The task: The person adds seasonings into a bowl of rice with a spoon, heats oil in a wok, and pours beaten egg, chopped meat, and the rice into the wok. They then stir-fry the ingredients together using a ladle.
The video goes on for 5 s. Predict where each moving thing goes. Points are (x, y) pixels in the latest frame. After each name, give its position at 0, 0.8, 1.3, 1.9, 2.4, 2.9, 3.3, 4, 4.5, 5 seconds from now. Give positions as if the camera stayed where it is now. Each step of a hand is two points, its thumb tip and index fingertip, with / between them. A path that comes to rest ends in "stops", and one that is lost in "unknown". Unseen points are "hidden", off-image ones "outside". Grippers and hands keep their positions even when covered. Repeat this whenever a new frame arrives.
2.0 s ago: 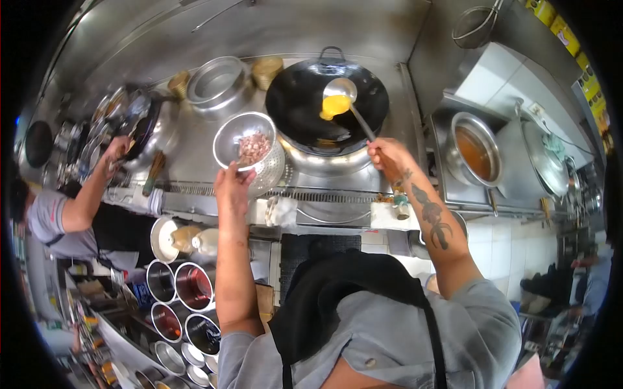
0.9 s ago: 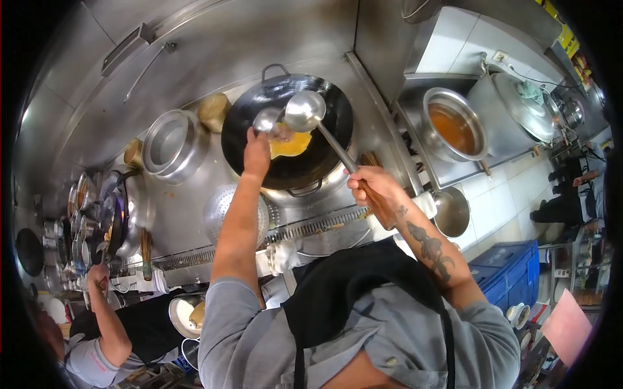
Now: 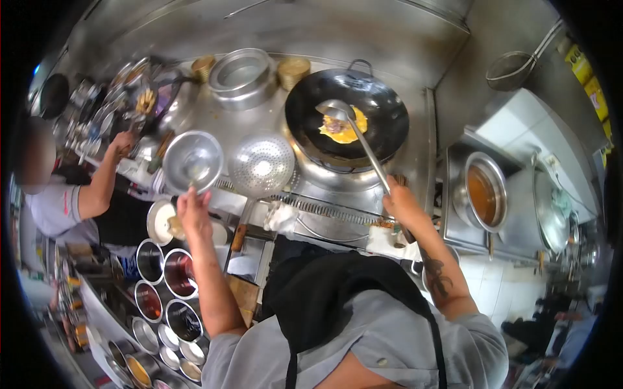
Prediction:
long steel ladle: (362, 139) (373, 160) (371, 164) (384, 145) (385, 148) (366, 148) (369, 144) (371, 145) (364, 154) (365, 155)
small steel meat bowl: (193, 162) outside outside outside hidden hidden hidden hidden hidden hidden
left hand: (190, 188)/(192, 195) outside outside outside (236, 324)/(239, 320) (294, 240)/(291, 237) (295, 243)/(290, 244) (299, 254)/(290, 252) (291, 244)/(286, 239) (284, 221)/(275, 201)
right hand: (388, 196)/(390, 179) (410, 200)/(408, 188) (397, 197)/(394, 184) (396, 173)/(396, 172) (398, 182)/(398, 180) (384, 189)/(386, 180) (375, 176)/(375, 176) (382, 187)/(384, 177) (386, 199)/(386, 190) (388, 199)/(389, 190)

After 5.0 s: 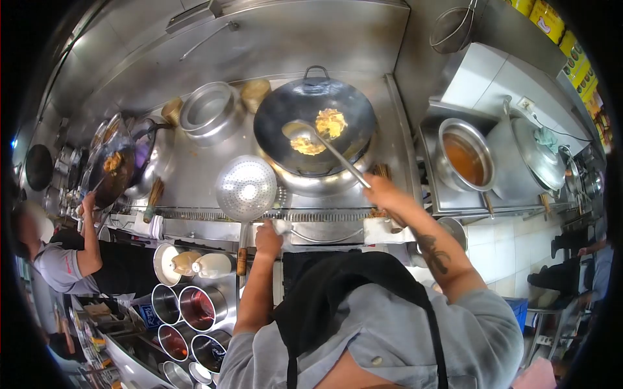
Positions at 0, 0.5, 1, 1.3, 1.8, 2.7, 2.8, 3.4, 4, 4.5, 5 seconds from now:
long steel ladle: (335, 154) (332, 154) (335, 154) (343, 148) (337, 146) (362, 165) (363, 159) (363, 130) (335, 143) (343, 141) (342, 146)
black wok: (314, 125) (314, 125) (314, 125) (314, 125) (314, 124) (317, 142) (317, 142) (316, 125) stops
white cloth: (278, 228) (286, 226) (305, 189) (310, 178) (304, 174) (315, 195) (316, 190) (309, 175) (277, 225) (275, 231) (275, 231)
left hand: (280, 236)/(267, 220) (284, 218)/(292, 217) (290, 175)/(309, 178) (300, 163)/(313, 165) (309, 165)/(310, 166) (320, 181)/(323, 180) (316, 178)/(321, 177) (308, 164)/(313, 166) (281, 232)/(264, 220) (296, 251)/(284, 245) (376, 269)/(374, 250)
right hand: (367, 188)/(367, 179) (350, 182)/(350, 183) (363, 189)/(361, 183) (362, 185)/(364, 179) (356, 180)/(358, 174) (412, 193)/(403, 177) (406, 186)/(399, 172) (385, 165)/(387, 158) (365, 172)/(364, 167) (372, 166)/(370, 161) (375, 169)/(373, 161)

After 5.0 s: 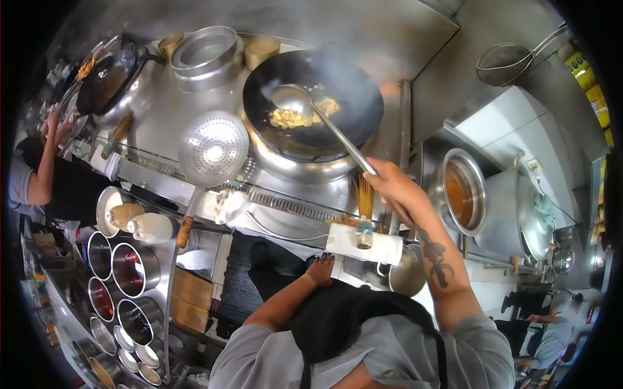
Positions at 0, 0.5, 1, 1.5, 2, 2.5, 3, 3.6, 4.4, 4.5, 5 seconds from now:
long steel ladle: (338, 134) (348, 139) (344, 131) (351, 130) (346, 129) (351, 128) (337, 129) (316, 209) (320, 138) (321, 131) (352, 142)
steel rice bowl: hidden hidden hidden hidden hidden hidden outside outside outside outside (151, 328)
left hand: (329, 278)/(332, 257) (333, 276)/(336, 255) (334, 274)/(336, 263) (349, 371)/(397, 355) (244, 301)/(257, 270) (226, 349)/(214, 334) (193, 377)/(181, 370) outside outside outside (173, 351)/(173, 347)
right hand: (368, 174)/(367, 164) (371, 179)/(369, 172) (365, 176)/(370, 159) (363, 168)/(367, 158) (359, 171)/(362, 167) (368, 173)/(370, 166) (363, 164)/(360, 156) (326, 225)/(327, 218) (324, 162)/(321, 161) (346, 160)/(343, 159) (380, 184)/(381, 170)

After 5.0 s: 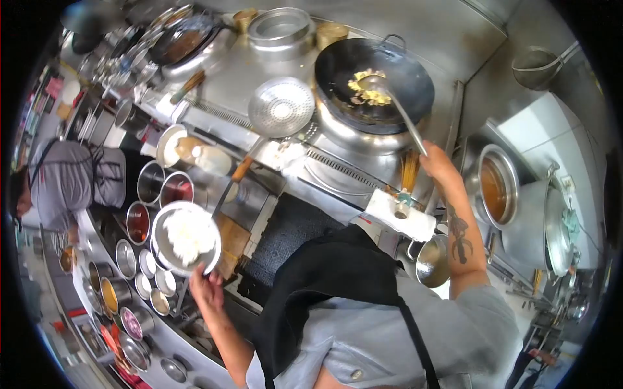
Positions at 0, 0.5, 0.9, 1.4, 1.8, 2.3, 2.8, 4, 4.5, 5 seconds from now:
long steel ladle: (403, 115) (413, 114) (431, 107) (418, 99) (396, 96) (409, 91) (403, 98) (402, 93) (403, 104) (397, 107)
steel rice bowl: (187, 238) (330, 75) (373, 47) (381, 50) (329, 36) (328, 37) (218, 108) hidden hidden hidden
left hand: (200, 265)/(201, 263) (319, 96)/(320, 99) (358, 61)/(354, 44) (361, 59)/(359, 41) (314, 51)/(307, 37) (317, 58)/(309, 49) (223, 136)/(227, 136) (219, 348)/(227, 346) (253, 231)/(243, 220) (290, 165)/(283, 141)
right hand: (423, 154)/(424, 143) (424, 167)/(426, 155) (423, 160)/(430, 150) (411, 142)/(409, 137) (411, 143)/(417, 135) (426, 152)/(431, 140) (421, 146)/(424, 136) (422, 133)/(423, 122) (421, 152)/(424, 142) (414, 154)/(419, 144)

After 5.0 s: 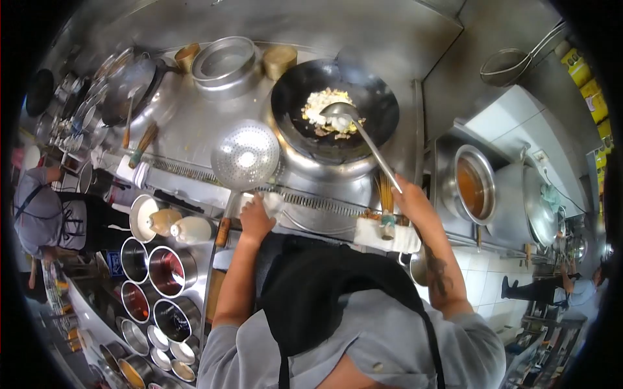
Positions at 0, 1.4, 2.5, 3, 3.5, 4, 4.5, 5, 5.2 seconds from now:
long steel ladle: (369, 142) (360, 139) (367, 133) (355, 139) (353, 140) (369, 118) (368, 135) (385, 116) (356, 118)
white cloth: (267, 202) (316, 161) stops
left hand: (271, 218)/(258, 196) (321, 149)/(325, 151) (324, 152)/(325, 153) stops
right hand: (395, 190)/(397, 176) (377, 186)/(381, 176) (385, 193)/(390, 181) (378, 188)/(382, 176) (375, 183)/(378, 174) (380, 163)/(385, 158) (380, 174)/(384, 169) (390, 151)/(391, 150) (364, 143)/(362, 148)

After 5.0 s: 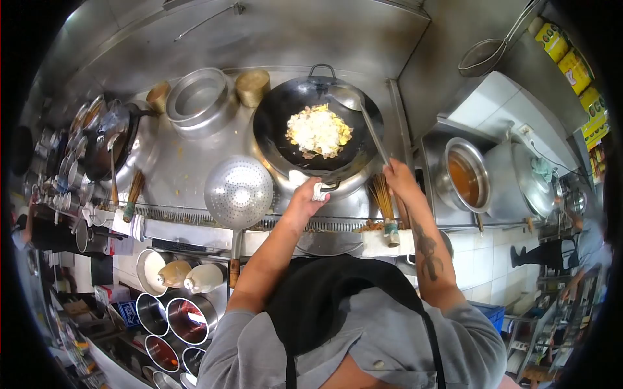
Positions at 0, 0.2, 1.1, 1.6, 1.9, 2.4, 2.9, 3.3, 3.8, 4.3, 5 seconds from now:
long steel ladle: (372, 131) (344, 139) (367, 183) (383, 143) (346, 146) (345, 153) (362, 188) (387, 141) (348, 154) (335, 134) (328, 149)
black wok: (318, 127) (319, 126) (326, 156) (322, 128) (320, 129) (320, 129) (324, 160) (325, 146) (320, 127) stops
white cloth: (313, 188) (313, 187) (321, 205) (311, 186) (310, 186) (310, 186) (321, 220) (312, 215) (309, 188) stops
left hand: (319, 177)/(320, 178) (320, 176)/(320, 178) (324, 195)/(327, 196) (314, 178)/(316, 178) (315, 177)/(315, 178) (315, 177)/(315, 178) (321, 200)/(325, 201) (314, 205)/(316, 206) (312, 178)/(313, 179) stops
right hand: (383, 166)/(384, 163) (356, 163)/(354, 168) (414, 215)/(409, 202) (402, 173)/(405, 167) (364, 174)/(365, 176) (370, 188)/(369, 188) (420, 214)/(412, 200) (419, 192)/(421, 173) (367, 171)/(360, 176) (349, 166)/(347, 167) (352, 183)/(354, 177)

